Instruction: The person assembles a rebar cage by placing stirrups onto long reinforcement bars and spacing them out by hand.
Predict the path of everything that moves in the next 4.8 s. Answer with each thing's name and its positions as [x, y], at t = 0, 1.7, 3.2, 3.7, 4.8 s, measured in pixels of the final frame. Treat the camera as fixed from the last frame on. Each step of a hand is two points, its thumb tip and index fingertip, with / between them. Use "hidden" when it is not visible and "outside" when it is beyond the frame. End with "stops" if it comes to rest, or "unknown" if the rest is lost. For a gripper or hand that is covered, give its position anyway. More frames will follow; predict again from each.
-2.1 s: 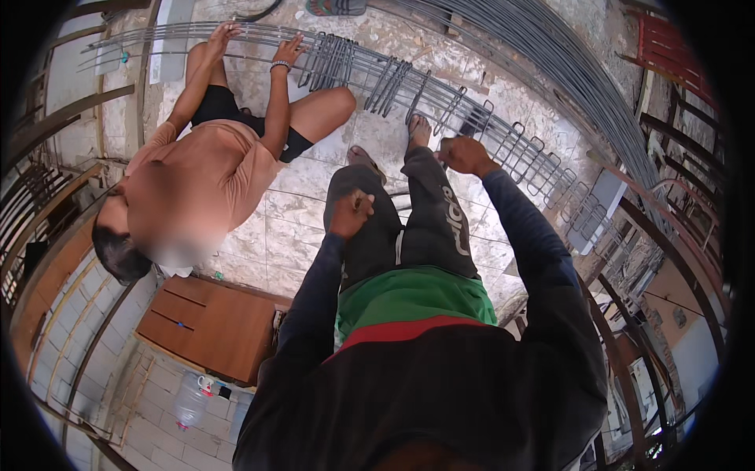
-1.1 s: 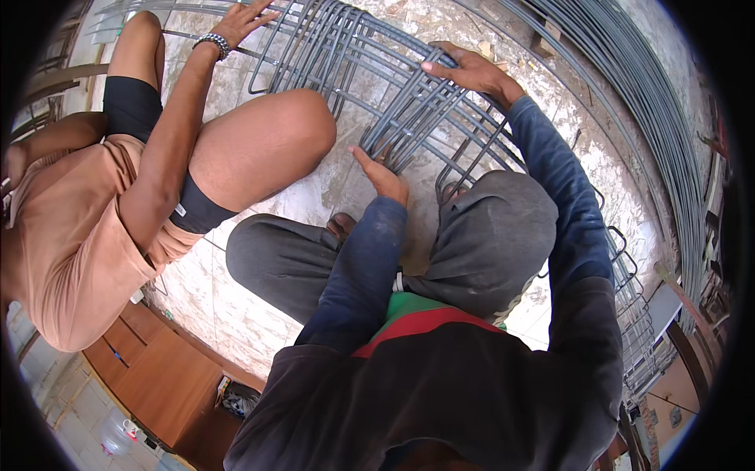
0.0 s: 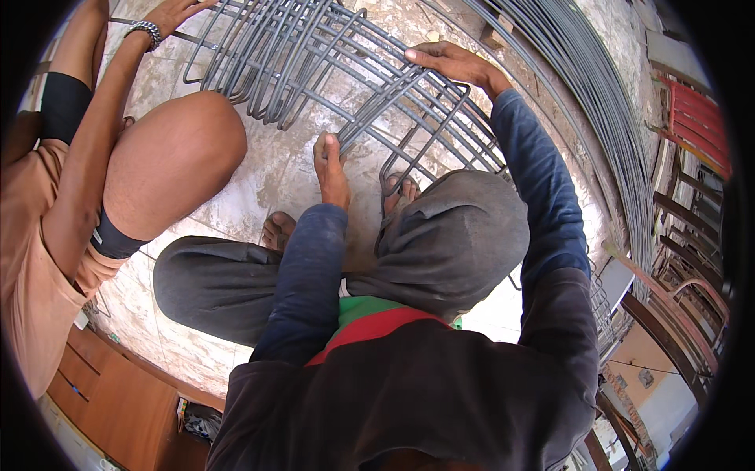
large bunch of steel stirrups: [262, 49] [262, 49] [189, 9] [174, 15] [174, 15]
rectangular steel stirrup: [377, 108] [367, 71] hidden hidden hidden
rectangular steel stirrup: hidden hidden [277, 12] [244, 14] [297, 66]
left hand: [326, 138]/[333, 131] [317, 106]/[333, 103] [131, 51]/[159, 54] [235, 53]/[248, 56] [260, 103]/[259, 81]
right hand: [414, 60]/[418, 54] [418, 32]/[431, 31] outside outside outside

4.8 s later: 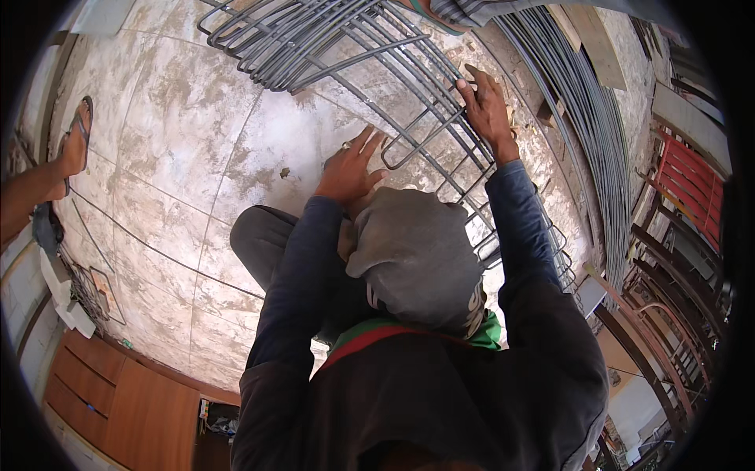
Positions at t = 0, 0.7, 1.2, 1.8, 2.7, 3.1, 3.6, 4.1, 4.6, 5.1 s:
large bunch of steel stirrups: [289, 41] [289, 41] [289, 41] [289, 25] outside outside outside stops
rectangular steel stirrup: [360, 59] [366, 69] [388, 76] hidden hidden hidden hidden hidden hidden hidden
left hand: [375, 159]/[373, 135] [298, 95]/[331, 97] [317, 99]/[341, 99] [262, 59]/[262, 62] [220, 28]/[228, 42] [110, 17]/[130, 21] [310, 64]/[301, 56] [206, 12]/[183, 26] [316, 83]/[305, 65] [241, 26]/[222, 26]
right hand: [458, 82]/[470, 69] [420, 33]/[424, 18] [434, 20]/[447, 17] outside outside unknown

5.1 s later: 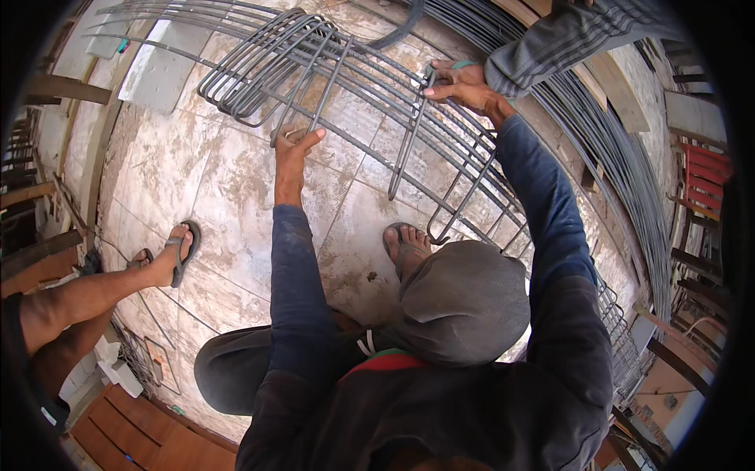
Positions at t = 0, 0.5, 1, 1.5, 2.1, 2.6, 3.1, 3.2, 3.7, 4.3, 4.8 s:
large bunch of steel stirrups: [260, 65] [260, 65] [260, 65] [260, 65] [260, 65] [249, 68] [206, 46] [214, 43] [228, 32] stops
rectangular steel stirrup: [409, 139] [410, 144] [427, 138] hidden hidden hidden hidden hidden hidden hidden hidden
rectangular steel stirrup: hidden hidden hidden hidden hidden hidden hidden hidden [262, 63] [279, 57] [269, 55]
left hand: [321, 132]/[296, 126] [316, 116]/[299, 106] [327, 107]/[302, 95] [314, 113]/[297, 100] [232, 131]/[279, 137] [200, 90]/[229, 86] [168, 77]/[184, 78] [184, 74]/[199, 77] [226, 91]/[239, 103] [249, 98]/[265, 103] [251, 104]/[260, 123]
right hand: [426, 93]/[432, 76] [427, 101]/[434, 84] [442, 98]/[445, 89] [456, 88]/[476, 73] [336, 40]/[363, 15] [292, 17]/[326, 24] [230, 5]/outside [245, 13]/[268, 9] [294, 23]/[306, 24] [335, 23]/[351, 21] [286, 39]/[296, 31]

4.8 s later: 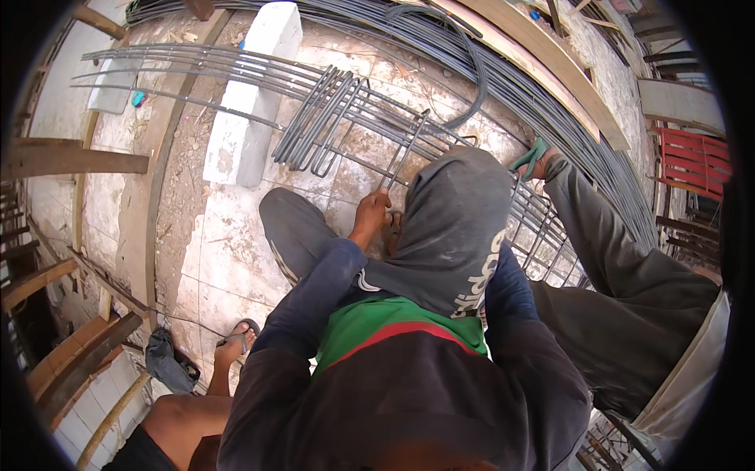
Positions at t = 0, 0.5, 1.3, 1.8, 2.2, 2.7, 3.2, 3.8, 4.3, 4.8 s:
rectangular steel stirrup: [405, 151] [412, 137] [408, 138] [410, 138] [409, 140] [416, 136] [407, 144] [402, 155] hidden hidden
left hand: [385, 190]/[390, 204] [355, 201]/[361, 212] [349, 216]/[351, 225] [354, 211]/[355, 218] [344, 215]/[345, 221] [341, 231]/[341, 234] [390, 187]/[388, 192] [298, 159]/[300, 171] [333, 151]/[338, 159] [279, 143]/[287, 153]
right hand: [455, 163]/[453, 149] [485, 241]/[471, 248] [460, 217]/[449, 220] [451, 214]/[441, 218] [446, 214]/[440, 225] [447, 198]/[452, 206] [460, 199]/[467, 205] [406, 91]/[415, 85] [363, 83]/[375, 71] [339, 74]/[354, 68]

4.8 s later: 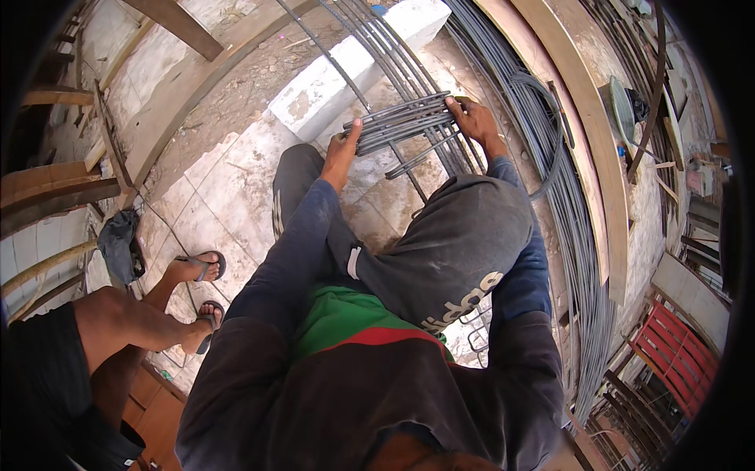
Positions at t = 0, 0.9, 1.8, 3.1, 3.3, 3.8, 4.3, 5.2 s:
large bunch of steel stirrups: [401, 121] [383, 87] stops
left hand: [358, 122]/[354, 133] [348, 99]/[342, 111] [372, 113]/[356, 121] [328, 249]/[308, 211] [313, 306]/[288, 237] [196, 318]/[196, 226] [151, 91]/[181, 47] [165, 8]/outside
right hand: [448, 100]/[460, 102] [432, 68]/[452, 57] [425, 88]/[445, 65] [419, 239]/[434, 229] [390, 281]/[404, 274] [316, 303]/[344, 276] [218, 184]/[296, 161] [153, 75]/[197, 95]

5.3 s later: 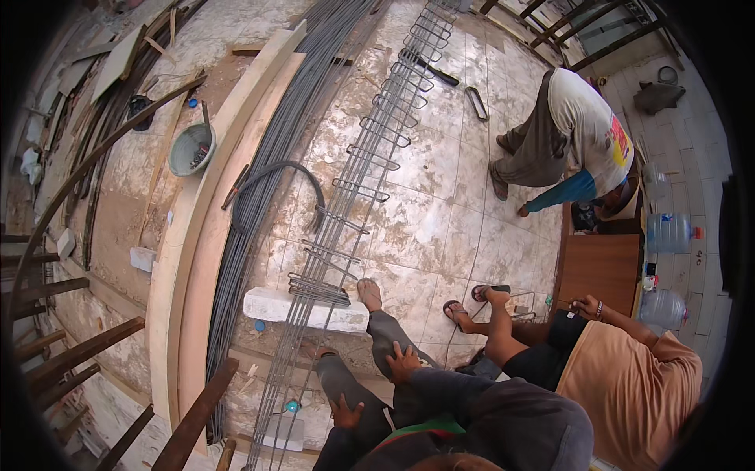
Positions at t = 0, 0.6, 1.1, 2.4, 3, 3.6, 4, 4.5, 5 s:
bundle of long reinforcement bars: [360, 177] [360, 177] [341, 267] [333, 302] [362, 274] [356, 272] [347, 273] stops
left hand: [365, 404]/[341, 394] [316, 370]/[309, 368] [283, 341]/[293, 347] [297, 362]/[300, 367] [299, 374]/[302, 379] [296, 372]/[298, 375] [295, 365]/[296, 365] stops
right hand: [393, 380]/[388, 356] [376, 374]/[383, 349] [357, 337]/[359, 329] [329, 302]/[328, 295] [328, 305]/[327, 295] [328, 303]/[325, 295] [326, 311]/[323, 298] stops

